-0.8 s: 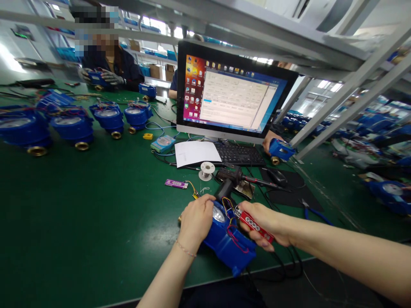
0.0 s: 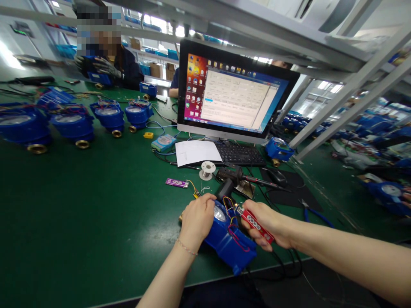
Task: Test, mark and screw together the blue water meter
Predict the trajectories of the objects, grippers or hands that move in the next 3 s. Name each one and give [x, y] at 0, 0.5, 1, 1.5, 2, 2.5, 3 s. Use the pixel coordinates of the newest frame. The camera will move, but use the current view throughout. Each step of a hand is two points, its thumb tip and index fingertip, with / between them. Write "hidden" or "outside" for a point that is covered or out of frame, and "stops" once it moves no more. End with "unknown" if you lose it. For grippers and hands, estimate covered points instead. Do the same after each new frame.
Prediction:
blue water meter with loose wires: [225, 236] [224, 235] [225, 235] [224, 239] [224, 241] [218, 247] [222, 252]
red lighter: [255, 224] [256, 224] [256, 225] [261, 227] [267, 221] [274, 215] [283, 224]
left hand: [208, 200]/[216, 201] [208, 200]/[217, 201] [208, 199]/[217, 201] [207, 203]/[215, 202] [204, 207]/[213, 204] [195, 214]/[207, 209] [213, 233]/[209, 229]
right hand: [244, 208]/[246, 224] [242, 202]/[247, 225] [243, 208]/[246, 226] [246, 205]/[251, 226] [250, 194]/[255, 220] [271, 218]/[273, 223] [231, 235]/[225, 227]

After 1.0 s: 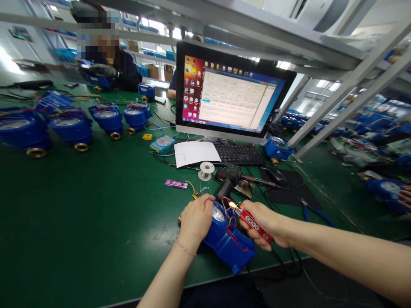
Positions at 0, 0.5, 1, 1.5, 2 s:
blue water meter with loose wires: [223, 235] [223, 239] [223, 241] [217, 248] [220, 252]
red lighter: [254, 225] [259, 227] [265, 220] [273, 214] [280, 223]
left hand: [207, 200]/[216, 201] [205, 204]/[214, 202] [203, 207]/[212, 204] [193, 215]/[206, 210] [211, 234]/[207, 230]
right hand: [241, 208]/[245, 225] [245, 204]/[249, 226] [248, 194]/[253, 220] [270, 217]/[272, 222] [229, 236]/[223, 227]

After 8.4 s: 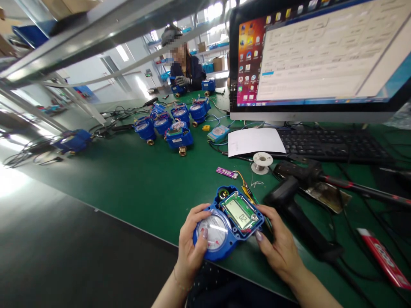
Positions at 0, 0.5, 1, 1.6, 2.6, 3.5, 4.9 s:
blue water meter: [226, 223] [228, 228] [229, 234] [229, 237] [229, 240] [223, 221] [237, 227]
left hand: [204, 231]/[209, 217] [205, 238]/[210, 222] [204, 249]/[208, 230] [204, 256]/[208, 236] [203, 260]/[207, 240] [208, 242]/[208, 227] [231, 251]/[229, 236]
right hand: [258, 231]/[255, 210] [255, 238]/[254, 211] [252, 253]/[253, 214] [254, 260]/[253, 216] [253, 260]/[252, 217] [246, 245]/[251, 218] [253, 227]/[267, 213]

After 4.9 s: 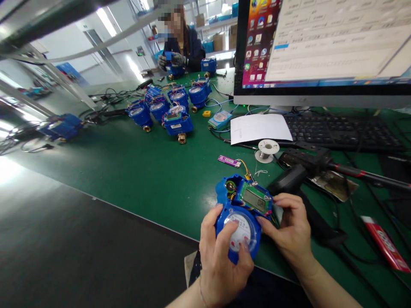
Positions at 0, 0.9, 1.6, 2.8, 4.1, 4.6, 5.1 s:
blue water meter: [243, 216] [250, 223] [248, 220] [237, 215] [213, 236] [210, 234] [210, 230]
left hand: [237, 239]/[235, 225] [245, 250]/[247, 239] [253, 250]/[252, 222] [239, 243]/[221, 202] [204, 259]/[185, 225] unknown
right hand: [258, 216]/[274, 202] [256, 227]/[263, 193] [263, 222]/[264, 192] [256, 212]/[249, 187] [226, 266]/[231, 213] [227, 270]/[244, 209] [221, 251]/[235, 198]

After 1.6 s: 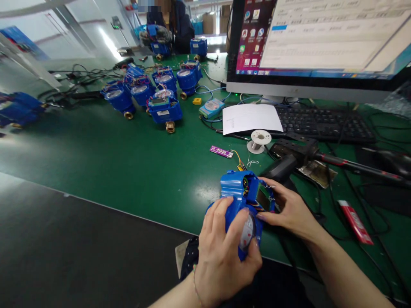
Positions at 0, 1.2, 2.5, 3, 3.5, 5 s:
blue water meter: [241, 210] [231, 205] [207, 228] [205, 228] [205, 223] [236, 221]
left hand: [247, 238]/[247, 212] [233, 232]/[215, 193] [197, 251]/[177, 219] unknown
right hand: [256, 211]/[256, 181] [249, 201]/[242, 177] [222, 258]/[227, 205] [223, 262]/[241, 200] [217, 244]/[231, 189] [244, 218]/[233, 173]

